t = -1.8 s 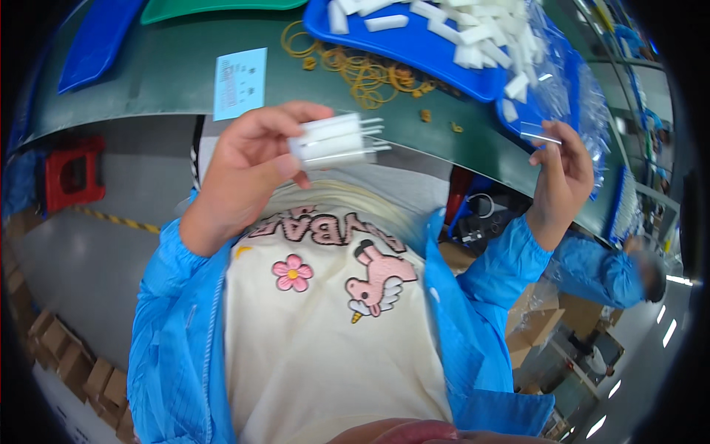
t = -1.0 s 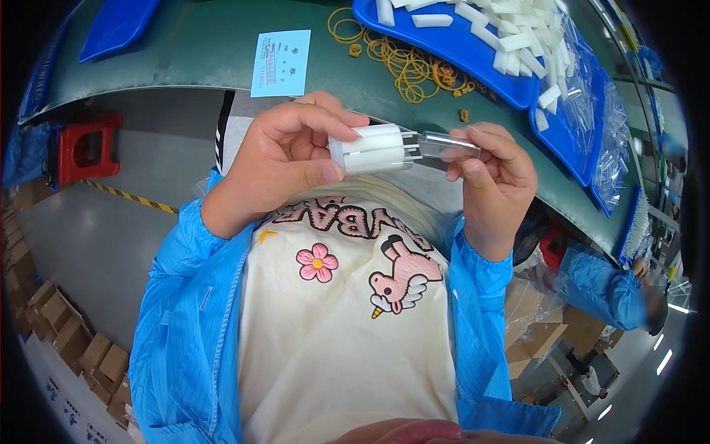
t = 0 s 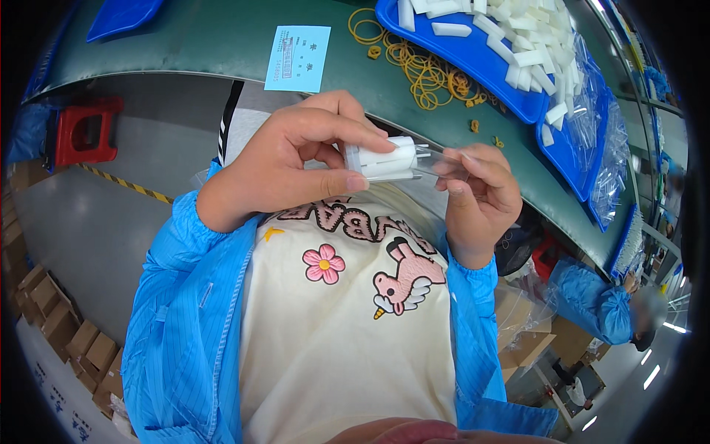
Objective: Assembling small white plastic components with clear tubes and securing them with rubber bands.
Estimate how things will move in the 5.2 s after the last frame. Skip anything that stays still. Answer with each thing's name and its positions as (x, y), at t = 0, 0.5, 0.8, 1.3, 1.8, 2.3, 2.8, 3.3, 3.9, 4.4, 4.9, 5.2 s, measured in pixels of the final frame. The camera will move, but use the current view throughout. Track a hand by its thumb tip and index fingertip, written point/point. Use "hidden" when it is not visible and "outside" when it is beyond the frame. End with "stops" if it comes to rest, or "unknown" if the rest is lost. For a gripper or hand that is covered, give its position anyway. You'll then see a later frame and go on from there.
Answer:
white pronged plastic assembly: (383, 159) (376, 170) (389, 164) (384, 174) (326, 111) (346, 111) (385, 148) (380, 157) (372, 171) (382, 168) (363, 138) (314, 107)
clear plastic tube: (437, 165) (425, 176) (413, 169) (396, 182) hidden hidden hidden hidden hidden hidden hidden hidden
clear plastic tube: hidden hidden hidden hidden hidden hidden (478, 148) (447, 164) (423, 180) (409, 171) hidden hidden
left hand: (356, 189)/(385, 152) (348, 196)/(380, 167) (365, 198)/(387, 161) (348, 224)/(357, 178) (289, 129)/(295, 69) (301, 120)/(322, 69) (354, 177)/(374, 128) (351, 196)/(371, 143) (349, 204)/(374, 169) (359, 207)/(381, 167) (329, 187)/(340, 109) (280, 119)/(299, 69)
right hand: (444, 184)/(462, 159) (435, 192)/(445, 167) (429, 182)/(447, 154) (390, 193)/(421, 163) (587, 164)/(596, 156) (591, 159)/(599, 151) (487, 165)/(493, 137) (445, 185)/(463, 157) (424, 198)/(438, 167) (405, 183)/(441, 146) (514, 150)/(533, 131) (594, 161)/(603, 154)

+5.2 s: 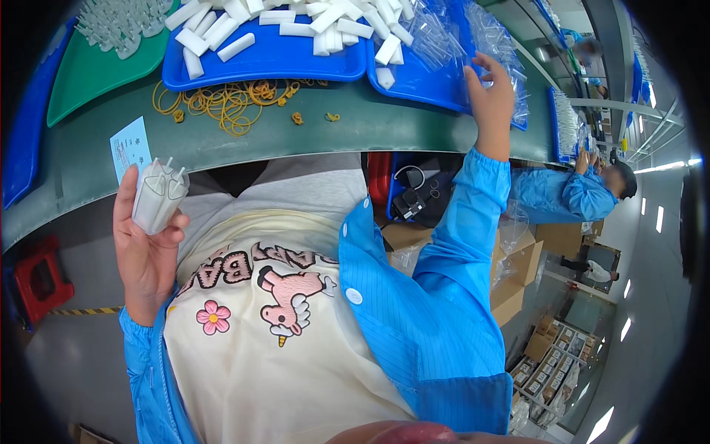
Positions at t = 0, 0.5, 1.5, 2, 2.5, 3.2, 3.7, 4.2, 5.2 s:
white pronged plastic assembly: (159, 198) (199, 201) (214, 212) (212, 222) (209, 230) (215, 230) (213, 247) (213, 249) (216, 237)
clear plastic tube: hidden (418, 75) (275, 185) (273, 189) (251, 210) (225, 233) hidden hidden hidden
left hand: (135, 228)/(138, 171) (178, 233)/(174, 182) (212, 256)/(202, 210) (213, 260)/(212, 216) (206, 264)/(211, 225) (217, 283)/(209, 233) (167, 267)/(200, 229) (161, 262)/(203, 232) (169, 246)/(200, 210)
right hand: (470, 69)/(476, 57) (428, 84)/(435, 63) (297, 191)/(295, 160) (288, 196)/(288, 170) (271, 215)/(266, 188) (241, 230)/(245, 200) (259, 253)/(252, 229) (257, 256)/(243, 237) (258, 247)/(255, 227)

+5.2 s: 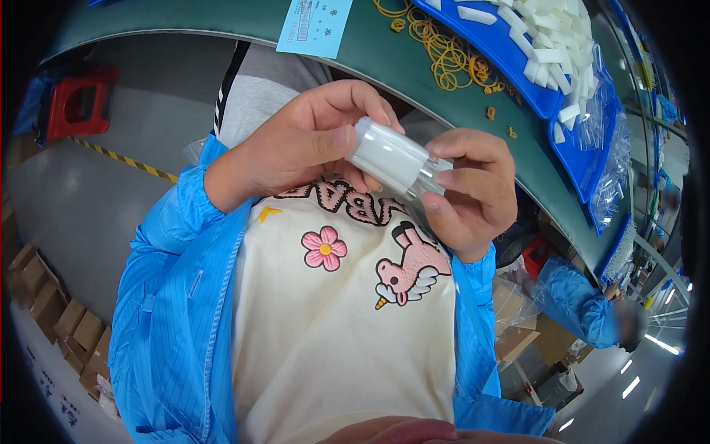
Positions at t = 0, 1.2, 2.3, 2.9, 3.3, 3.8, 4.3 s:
white pronged plastic assembly: (393, 159) (338, 104) (424, 113) (396, 128) (388, 95) (350, 27) hidden
yellow rubber band: hidden hidden (480, 93) (408, 173) (380, 96) (336, 30) hidden
left hand: (353, 130)/(381, 120) (321, 140)/(363, 82) (437, 172)/(467, 109) (390, 182)/(416, 144) (407, 120)/(430, 7) (364, 61)/outside unknown
right hand: (418, 195)/(440, 178) (478, 113)/(488, 99) (498, 95)/(493, 93) (476, 210)/(463, 212) (446, 125)/(442, 49) (398, 52)/(415, 4) outside

